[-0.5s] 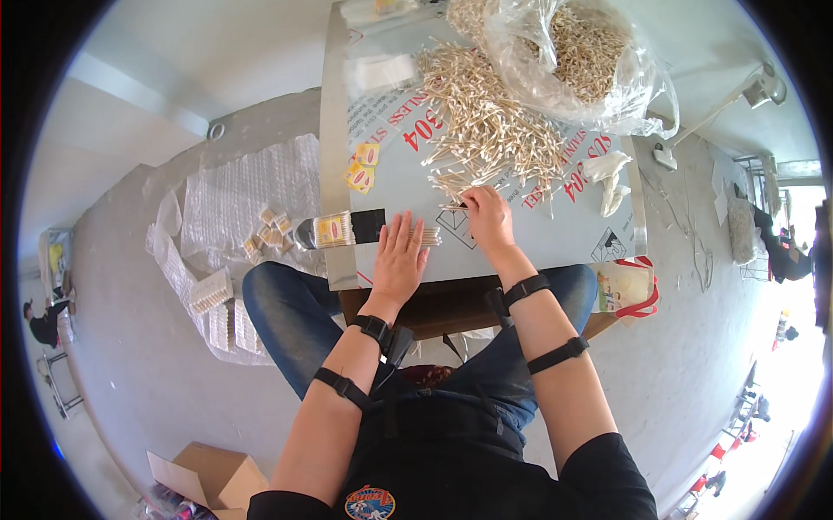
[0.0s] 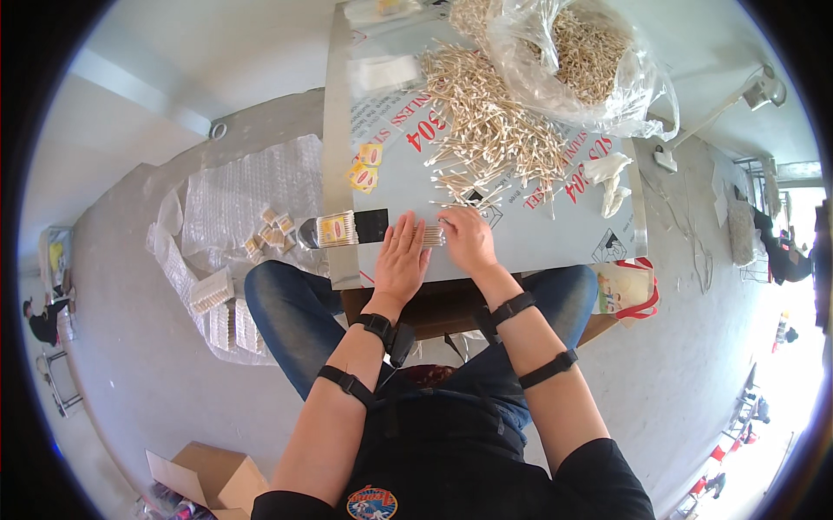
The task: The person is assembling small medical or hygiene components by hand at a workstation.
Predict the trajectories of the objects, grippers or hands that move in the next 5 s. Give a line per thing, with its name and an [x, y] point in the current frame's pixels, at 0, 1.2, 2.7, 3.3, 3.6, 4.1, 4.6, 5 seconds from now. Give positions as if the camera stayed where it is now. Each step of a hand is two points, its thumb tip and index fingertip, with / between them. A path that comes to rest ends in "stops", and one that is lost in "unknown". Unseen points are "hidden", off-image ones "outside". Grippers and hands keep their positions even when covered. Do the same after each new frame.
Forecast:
right hand: [446, 224]/[444, 218] [446, 219]/[447, 215] [441, 209]/[437, 206] [421, 208]/[426, 204] [420, 205]/[427, 205] [449, 275]/[453, 273] [441, 219]/[441, 213] [461, 205]/[462, 203]

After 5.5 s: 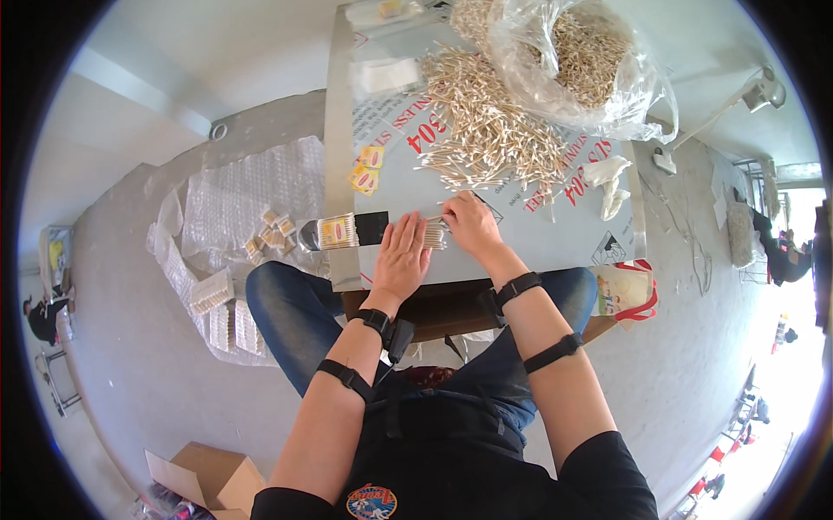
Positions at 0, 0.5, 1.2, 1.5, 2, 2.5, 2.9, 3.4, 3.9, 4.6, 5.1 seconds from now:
right hand: [446, 214]/[447, 213] [447, 212]/[449, 211] [452, 217]/[451, 213] [447, 220]/[444, 218] [448, 221]/[444, 219] [471, 230]/[470, 228] [456, 213]/[453, 207] [477, 221]/[475, 219] [468, 253]/[469, 248] [444, 214]/[445, 214] [445, 216]/[443, 215]

